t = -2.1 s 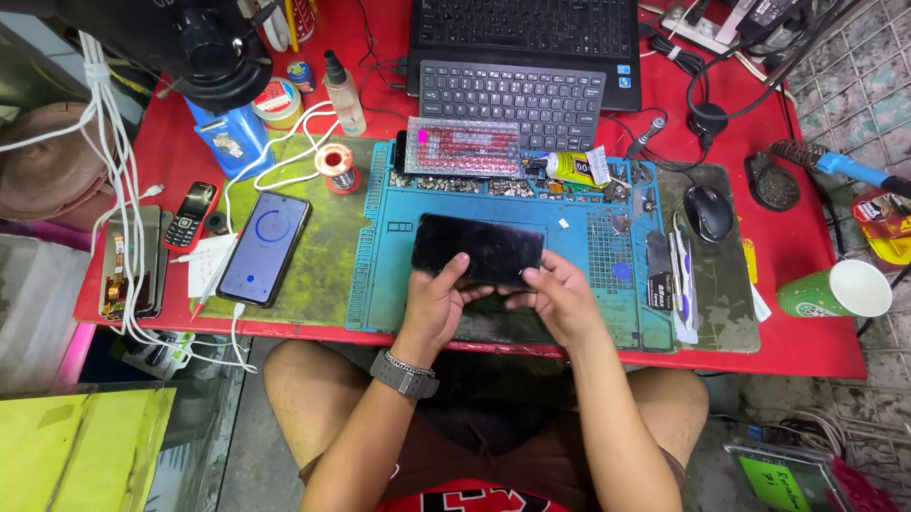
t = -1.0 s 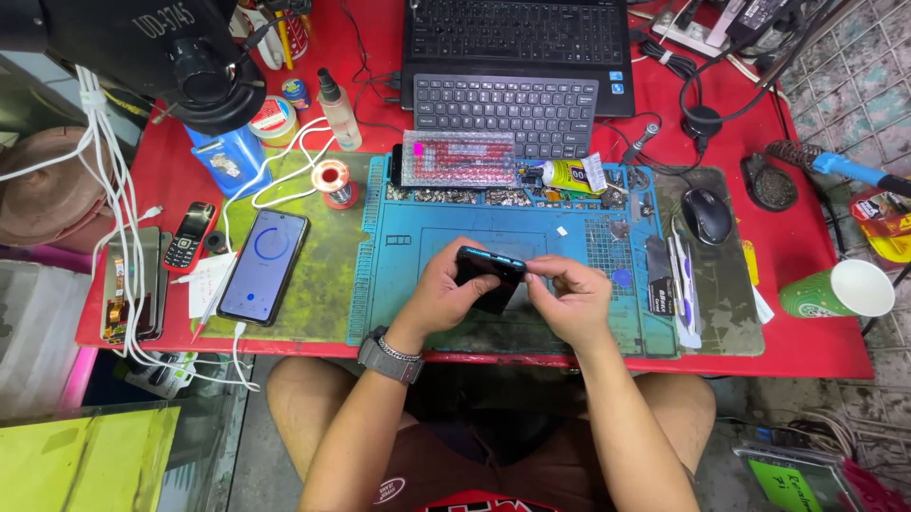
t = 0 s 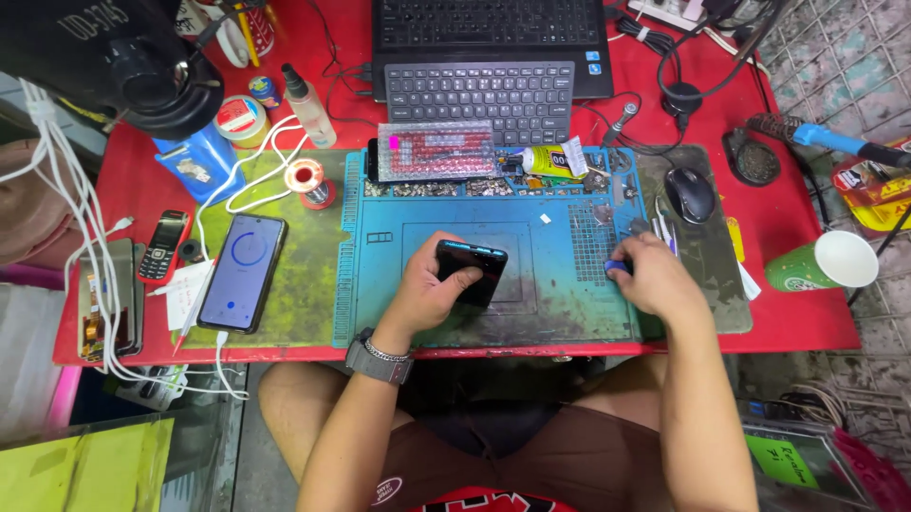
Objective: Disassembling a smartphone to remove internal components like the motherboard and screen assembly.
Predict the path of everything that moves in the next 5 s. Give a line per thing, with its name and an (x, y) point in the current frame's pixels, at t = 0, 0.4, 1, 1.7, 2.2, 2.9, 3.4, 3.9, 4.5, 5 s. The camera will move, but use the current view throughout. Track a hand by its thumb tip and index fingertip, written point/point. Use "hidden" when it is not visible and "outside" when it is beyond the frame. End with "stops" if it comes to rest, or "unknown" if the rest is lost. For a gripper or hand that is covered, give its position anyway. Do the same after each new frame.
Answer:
black smartphone body: (470, 273) (469, 274) (470, 269) (487, 271) (523, 280) (550, 294) (532, 297) (531, 294) (480, 278) (465, 278)
small blue pry pick: (615, 266) (516, 265) (515, 262) (512, 266) (531, 277) (583, 295) (583, 292) (583, 290) (527, 264) (486, 261)
left hand: (477, 269)/(467, 257) (478, 269)/(468, 258) (480, 267)/(468, 255) (502, 278)/(490, 268) (526, 296)/(524, 284) (563, 308)/(552, 297) (574, 309)/(569, 298) (492, 305)/(495, 285) (471, 286)/(464, 265) (470, 284)/(464, 265)
right hand: (615, 275)/(617, 261) (514, 267)/(520, 259) (511, 257)/(506, 260) (511, 263)/(511, 258) (536, 275)/(530, 270) (582, 294)/(574, 286) (595, 295)/(583, 293) (586, 290)/(577, 292) (529, 263)/(526, 262) (494, 262)/(492, 261)

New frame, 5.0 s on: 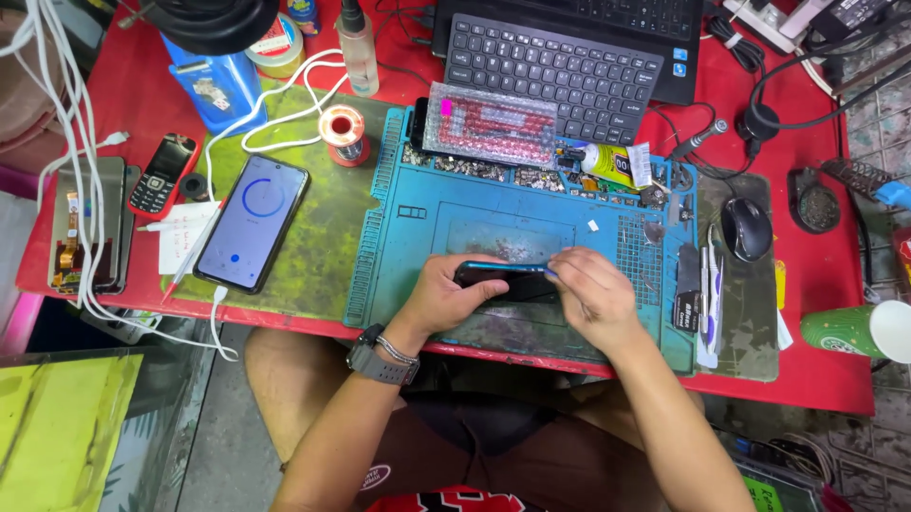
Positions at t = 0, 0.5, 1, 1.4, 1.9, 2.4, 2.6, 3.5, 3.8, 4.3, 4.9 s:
black smartphone body: (508, 280) (487, 277) (528, 289) (540, 292) (548, 277) (554, 265) (553, 266) (553, 286) (551, 293) (514, 257) (516, 264)
small blue pry pick: (549, 273) (477, 272) (540, 302) (595, 307) (601, 283) (599, 278) (592, 283) (560, 291) (586, 276) (617, 257) (611, 281)
left hand: (511, 287)/(507, 264) (505, 283)/(497, 287) (506, 304)/(515, 289) (568, 306)/(557, 285) (572, 290)/(563, 270) (569, 279)/(563, 261) (573, 280)/(566, 262) (565, 294)/(563, 297) (561, 310)/(563, 302) (538, 237)/(517, 211) (509, 220)/(501, 208)
right hand: (547, 270)/(545, 269) (479, 271)/(479, 268) (540, 298)/(535, 292) (583, 302)/(579, 290) (598, 280)/(587, 275) (594, 273)/(589, 264) (590, 275)/(587, 268) (572, 287)/(560, 282) (570, 305)/(560, 281) (612, 255)/(624, 226) (558, 295)/(527, 277)

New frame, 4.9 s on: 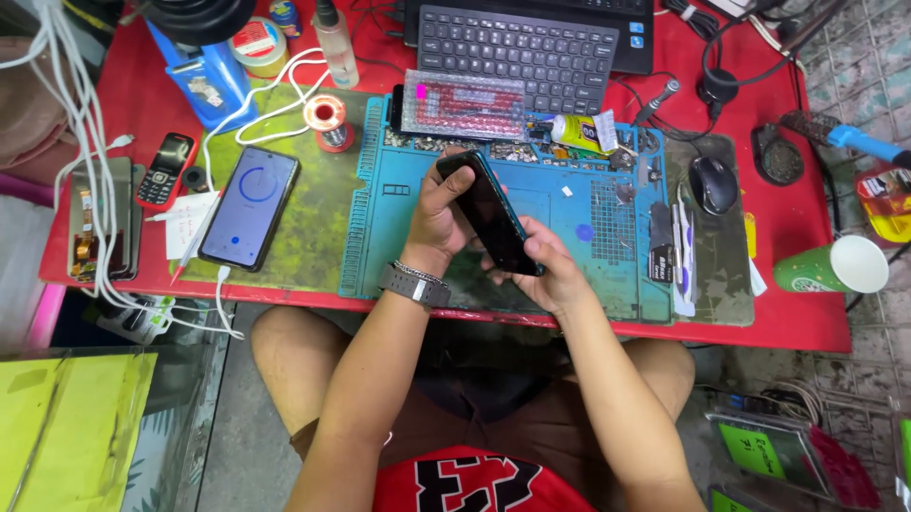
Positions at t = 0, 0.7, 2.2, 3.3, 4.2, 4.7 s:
black smartphone body: (490, 213) (486, 207) (465, 219) (438, 255) (443, 253) (447, 257)
teal phone back cover: hidden hidden (524, 200) (509, 215) (517, 187) (513, 194)
left hand: (477, 169)/(470, 160) (493, 210)/(467, 168) (472, 196)/(471, 194) (433, 230)/(412, 201) (455, 190)/(446, 152) (465, 200)/(454, 162)
right hand: (532, 241)/(504, 230) (504, 231)/(502, 209) (538, 220)/(540, 202) (554, 209)/(553, 204) (551, 190)/(552, 182) (546, 205)/(549, 197)

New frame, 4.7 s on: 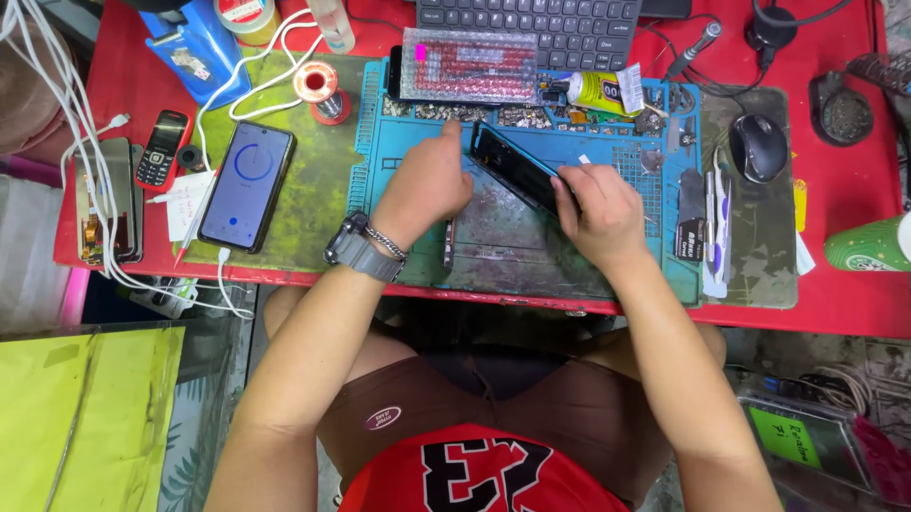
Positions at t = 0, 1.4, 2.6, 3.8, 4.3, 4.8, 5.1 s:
black smartphone body: (448, 239) (459, 239) (475, 223) (480, 223) (481, 221) (491, 225) (494, 228)
teal phone back cover: (515, 169) (561, 194) stops
gray precision screwdriver: (693, 50) (693, 50) (751, 45) (479, 142) (468, 144) (466, 156) (474, 154)
left hand: (465, 176)/(453, 134) (425, 257)/(413, 196) (458, 244)/(429, 194) (456, 245)/(443, 194) (458, 244)/(443, 194) (472, 235)/(458, 198) (469, 227)/(457, 204)
right hand: (555, 179)/(559, 170) (644, 189)/(641, 182) (712, 40)/(726, 39) (474, 155)/(482, 101) (463, 151)/(453, 118) (460, 158)/(450, 135) (466, 153)/(465, 135)

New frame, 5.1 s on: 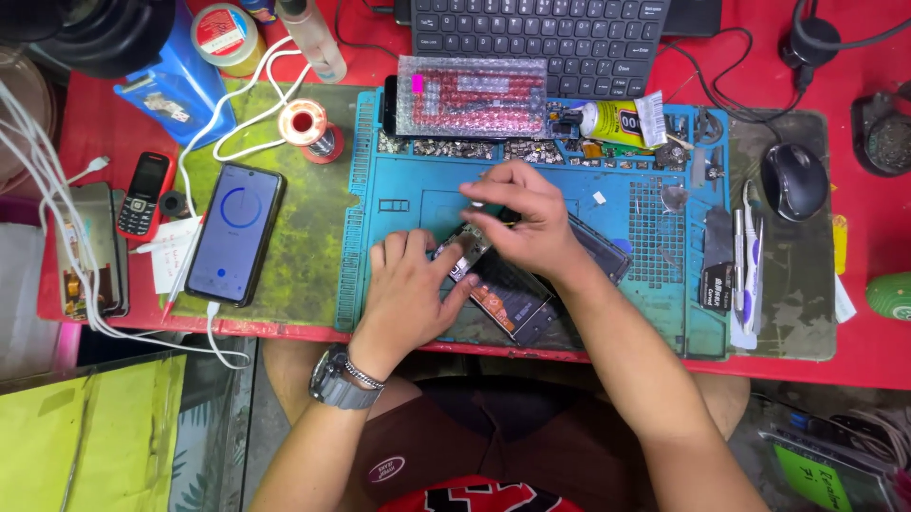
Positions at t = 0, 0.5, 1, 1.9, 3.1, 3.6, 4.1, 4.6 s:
gray precision screwdriver: (477, 208) (478, 187) (482, 187) (461, 207) (481, 193) (485, 196) (484, 198) (502, 188)
left hand: (473, 280)/(459, 252) (471, 245)/(462, 213) (430, 213)/(436, 208) (420, 216)/(425, 206) (470, 254)/(460, 227) (469, 245)/(463, 225) (468, 238)/(468, 227) (435, 205)/(438, 198)
right hand: (468, 209)/(466, 190) (478, 198)/(475, 158) (480, 198)/(481, 149) (462, 215)/(453, 200) (473, 205)/(471, 168) (478, 201)/(479, 161) (481, 201)/(484, 159) (495, 204)/(494, 164)

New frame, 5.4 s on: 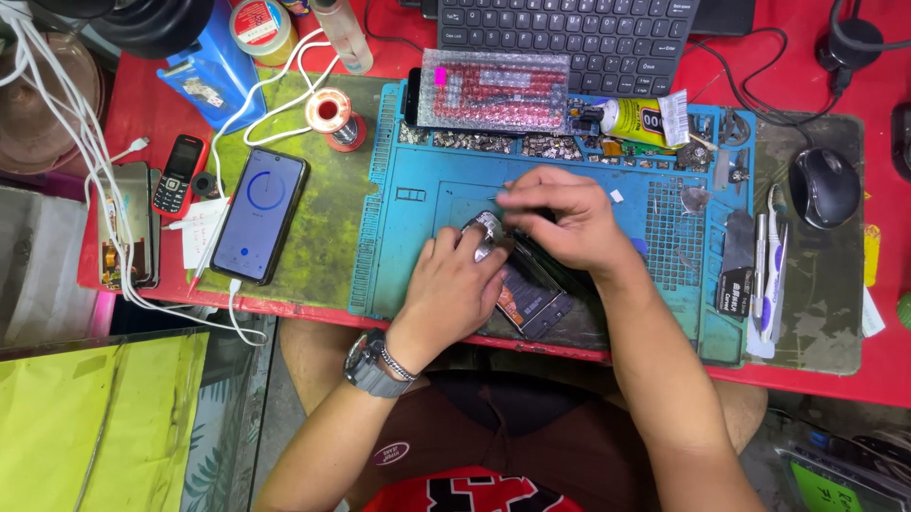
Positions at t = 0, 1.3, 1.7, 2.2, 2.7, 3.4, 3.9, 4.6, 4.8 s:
black smartphone body: (518, 284) (520, 280) (513, 274) (509, 276) (502, 282) (498, 283) (498, 283) (502, 282) (505, 279)
gray precision screwdriver: (507, 199) (534, 178) (512, 173) (488, 190) (470, 208) (466, 202) (464, 210) (469, 206) (487, 193)
left hand: (502, 275)/(503, 257) (505, 249)/(493, 228) (447, 202)/(445, 201) (462, 251)/(460, 225) (468, 263)/(460, 232) (467, 265)/(458, 233) (468, 264)/(458, 233) (470, 264)/(460, 233) (467, 255)/(457, 226)
right hand: (503, 218)/(503, 203) (528, 199)/(537, 146) (509, 187)/(516, 141) (486, 201)/(488, 161) (473, 215)/(463, 183) (460, 219)/(460, 202) (457, 221)/(456, 202) (467, 218)/(463, 185) (482, 210)/(486, 165)

